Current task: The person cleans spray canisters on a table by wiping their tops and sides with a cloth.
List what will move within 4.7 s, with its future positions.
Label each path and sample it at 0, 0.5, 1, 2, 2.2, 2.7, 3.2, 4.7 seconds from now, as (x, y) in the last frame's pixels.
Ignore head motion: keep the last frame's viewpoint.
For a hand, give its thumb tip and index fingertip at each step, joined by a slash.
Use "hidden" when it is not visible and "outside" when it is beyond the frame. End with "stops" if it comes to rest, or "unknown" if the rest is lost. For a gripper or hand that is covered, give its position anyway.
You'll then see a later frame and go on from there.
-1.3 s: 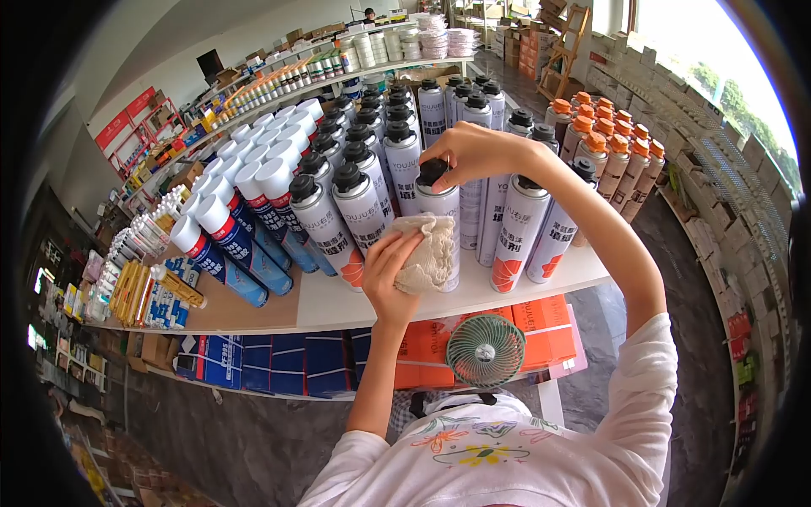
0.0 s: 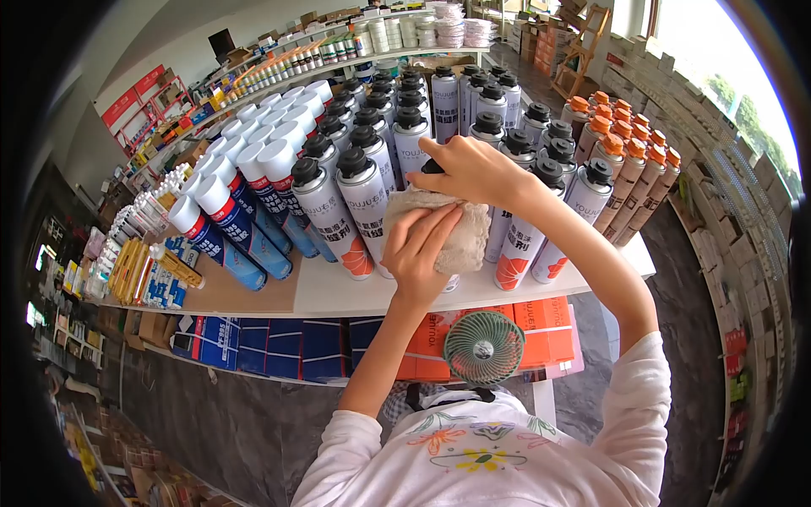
beige cleaning cloth: (445, 231) (446, 231) (446, 287) (444, 256) (446, 254) (447, 248) (453, 231) (450, 266)
left hand: (447, 239)/(458, 214) (454, 238)/(461, 215) (449, 294)/(449, 273) (452, 265)/(461, 244) (450, 258)/(462, 238) (456, 255)/(469, 237) (468, 240)/(470, 212) (452, 274)/(453, 246)
right hand: (429, 182)/(417, 176) (423, 179)/(430, 152) (417, 190)/(440, 151) (430, 180)/(440, 159) (429, 176)/(438, 151) (427, 173)/(454, 163) (418, 169)/(457, 167) (438, 186)/(430, 154)

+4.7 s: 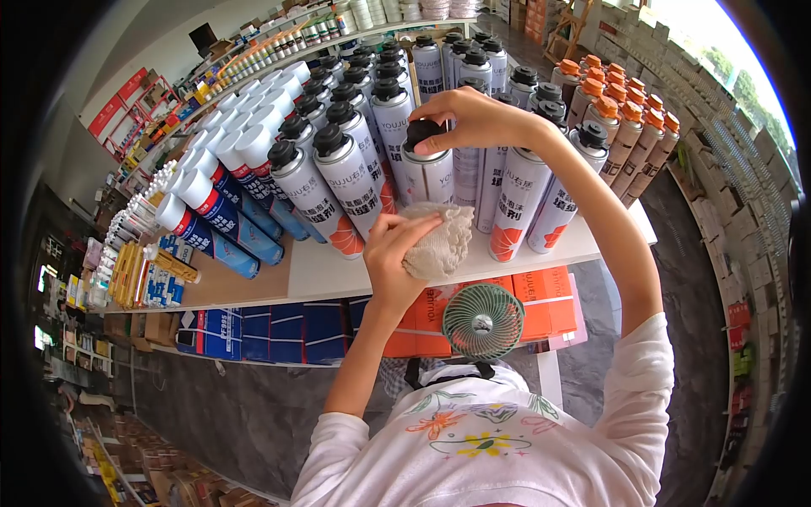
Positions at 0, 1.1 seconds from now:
right hand: (417, 157)/(409, 125) (395, 146)/(425, 139)

